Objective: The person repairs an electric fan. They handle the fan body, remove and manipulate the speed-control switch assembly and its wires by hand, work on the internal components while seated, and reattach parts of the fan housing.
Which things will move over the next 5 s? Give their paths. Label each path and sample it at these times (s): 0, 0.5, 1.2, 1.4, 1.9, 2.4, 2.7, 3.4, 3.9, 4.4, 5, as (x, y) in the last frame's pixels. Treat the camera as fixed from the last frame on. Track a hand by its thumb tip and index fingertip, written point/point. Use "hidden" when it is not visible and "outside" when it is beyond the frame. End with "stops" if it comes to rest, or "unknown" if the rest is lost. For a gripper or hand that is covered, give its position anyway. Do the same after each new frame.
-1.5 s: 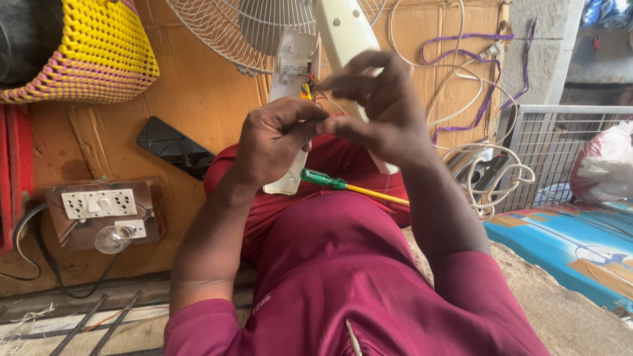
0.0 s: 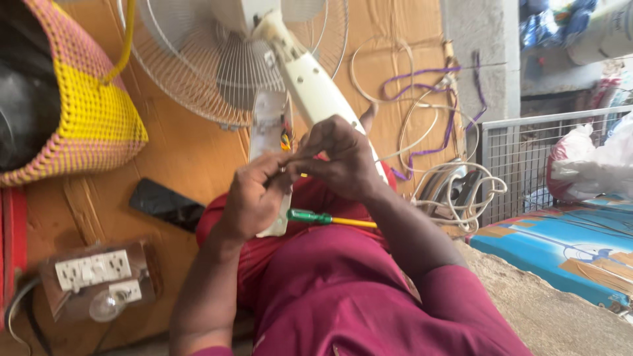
speed-control switch assembly with white push buttons: hidden hidden (264, 180) (256, 187) (251, 162) (262, 162) (261, 163) (259, 163) (253, 164) stops
thin fan wires: (295, 160) (295, 147) (292, 165) (293, 165) (287, 179) (284, 178) (282, 178) stops
left hand: (296, 171)/(301, 160) (293, 162)/(289, 153) (266, 183)/(248, 173) (252, 193)/(241, 184) (243, 181)/(229, 151) (252, 180)/(242, 148) (251, 180)/(241, 148) (251, 182)/(238, 149) (250, 183)/(232, 148) (254, 184)/(231, 149) (256, 186)/(231, 151)
right hand: (295, 167)/(311, 147) (314, 149)/(321, 128) (301, 164)/(303, 157) (312, 164)/(313, 157) (300, 185)/(299, 180) (295, 185)/(291, 176) (294, 184)/(290, 176) (290, 186)/(287, 177) stops

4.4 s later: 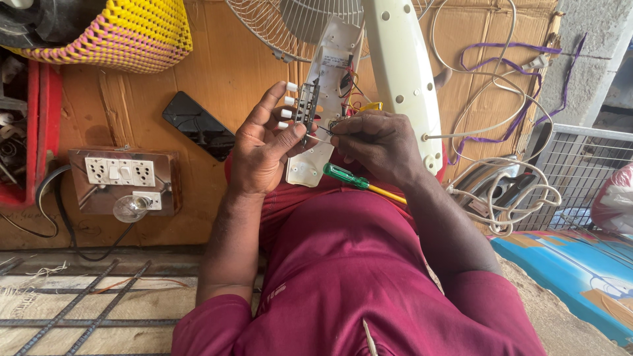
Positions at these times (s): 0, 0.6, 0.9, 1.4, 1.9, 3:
speed-control switch assembly with white push buttons: (304, 107) (303, 107) (308, 109) (314, 116) (313, 124) (324, 136)
left hand: (299, 127)/(284, 82) (301, 130)/(284, 83) (304, 132)/(290, 86) (318, 140)/(303, 93) (324, 153)/(310, 101) (318, 137)/(319, 113)
right hand: (337, 140)/(335, 132) (336, 142)/(333, 132) (335, 142)/(333, 132) (330, 140)/(328, 123) (333, 145)/(326, 127) (340, 158)/(334, 147)

